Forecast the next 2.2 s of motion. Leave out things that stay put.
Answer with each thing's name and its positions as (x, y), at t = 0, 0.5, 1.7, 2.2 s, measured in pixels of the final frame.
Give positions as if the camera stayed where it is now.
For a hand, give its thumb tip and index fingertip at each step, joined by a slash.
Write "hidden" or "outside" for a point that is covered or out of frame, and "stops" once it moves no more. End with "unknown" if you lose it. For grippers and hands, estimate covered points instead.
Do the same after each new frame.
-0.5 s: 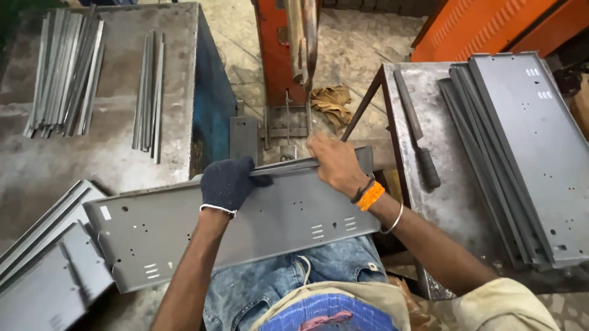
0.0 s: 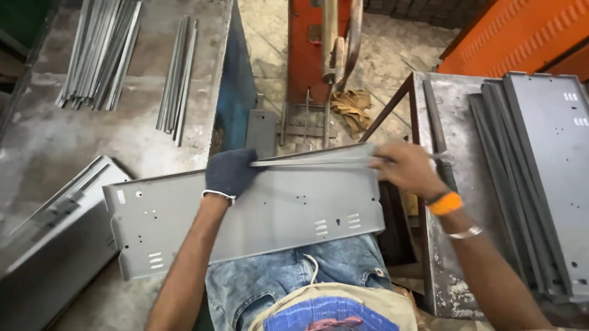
grey perforated sheet metal panel: (247, 211) (134, 231) hidden hidden
long thin metal strip: (341, 161) (320, 163) (558, 195) (567, 202)
left hand: (268, 170)/(254, 162) (89, 202)/(85, 210) (443, 187)/(447, 191) (471, 192)/(469, 196)
right hand: (371, 167)/(375, 159) (356, 180)/(361, 172) (552, 190)/(556, 182) (534, 195)/(555, 197)

